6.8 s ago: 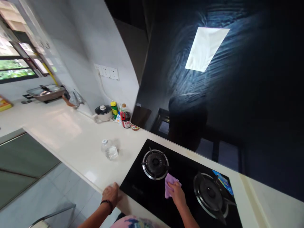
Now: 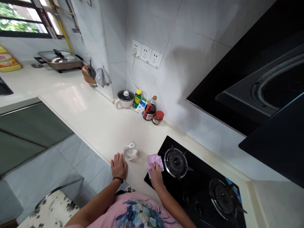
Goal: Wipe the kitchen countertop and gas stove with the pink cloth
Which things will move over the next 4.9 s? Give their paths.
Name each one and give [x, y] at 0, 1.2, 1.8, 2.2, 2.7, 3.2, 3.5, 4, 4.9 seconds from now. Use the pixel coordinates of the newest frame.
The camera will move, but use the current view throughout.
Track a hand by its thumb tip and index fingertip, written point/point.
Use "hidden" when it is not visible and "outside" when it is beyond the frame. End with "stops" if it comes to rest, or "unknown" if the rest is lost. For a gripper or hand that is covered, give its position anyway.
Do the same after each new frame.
pink cloth: [155, 163] [152, 172] [145, 171] [152, 148] [163, 128] [156, 140] [149, 157] [146, 165] [143, 132]
clear plastic water bottle: [131, 151] [131, 151] [131, 151] [131, 151] [131, 151] [131, 151] [131, 151] [133, 150] [119, 139]
left hand: [124, 163]/[122, 154] [122, 174]/[120, 164] [112, 158]/[109, 151] [113, 151]/[114, 143] [113, 152]/[114, 143] [114, 152]/[115, 144] [116, 153]/[116, 144] [134, 160]/[136, 146] [120, 146]/[117, 136]
right hand: [154, 172]/[151, 164] [153, 180]/[147, 176] [147, 184]/[140, 177] [146, 153]/[148, 149] [157, 130]/[157, 129] [150, 144]/[154, 140] [141, 167]/[143, 159] [137, 174]/[137, 164] [138, 139]/[140, 133]

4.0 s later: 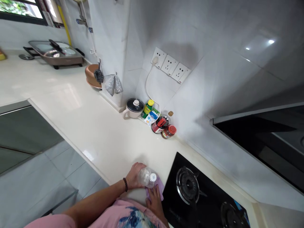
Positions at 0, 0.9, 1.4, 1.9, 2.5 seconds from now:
pink cloth: [157, 189] [152, 148] [153, 191] [142, 183] [123, 159]
clear plastic water bottle: [148, 178] [129, 161] [151, 155] [159, 158] [159, 158]
left hand: [147, 189]/[148, 169] [130, 169]/[126, 155] [148, 164]/[146, 151] [142, 187]/[148, 176] [125, 163]/[123, 153]
right hand: [147, 200]/[146, 187] [147, 156]/[149, 149] [144, 204]/[143, 192] [148, 194]/[144, 192] [157, 214]/[158, 203]

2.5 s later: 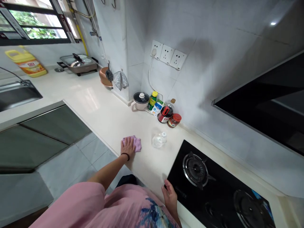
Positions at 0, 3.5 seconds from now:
pink cloth: [133, 144] [144, 119]
left hand: [135, 146]/[133, 139] [146, 121]/[147, 117]
right hand: [163, 187]/[165, 180] [154, 172]/[156, 173]

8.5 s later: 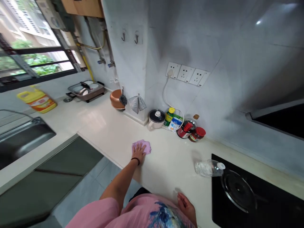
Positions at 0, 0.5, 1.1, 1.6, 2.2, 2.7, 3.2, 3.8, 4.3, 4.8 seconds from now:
pink cloth: [142, 148] [131, 136] [171, 176] [182, 171] [179, 147] [173, 173] [179, 161] [185, 150] [174, 170] [157, 175]
left hand: [144, 153]/[145, 146] [134, 138]/[133, 134] [168, 187]/[174, 178] [182, 179]/[186, 173] [181, 153]/[182, 146] [171, 184]/[176, 176] unknown
right hand: [178, 199]/[175, 196] [186, 216]/[188, 210] [197, 217]/[195, 209] outside outside [209, 224]/[204, 216] [202, 212]/[198, 207] outside [205, 221]/[201, 214] [193, 204]/[189, 199]

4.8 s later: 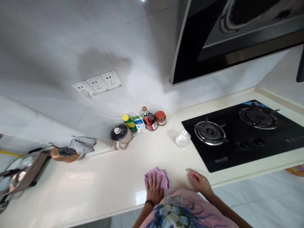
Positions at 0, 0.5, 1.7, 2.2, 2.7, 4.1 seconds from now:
pink cloth: [157, 179] [146, 139] [147, 183] [136, 151] [136, 157] [167, 174]
left hand: [160, 189]/[160, 176] [150, 143]/[149, 137] [154, 192]/[150, 179] [140, 155]/[138, 147] [141, 163]/[139, 155] [174, 186]/[173, 171]
right hand: [191, 176]/[189, 173] [207, 188]/[206, 185] [186, 178]/[184, 175] [196, 185]/[195, 182] [189, 182]/[189, 179] [189, 188]/[189, 184]

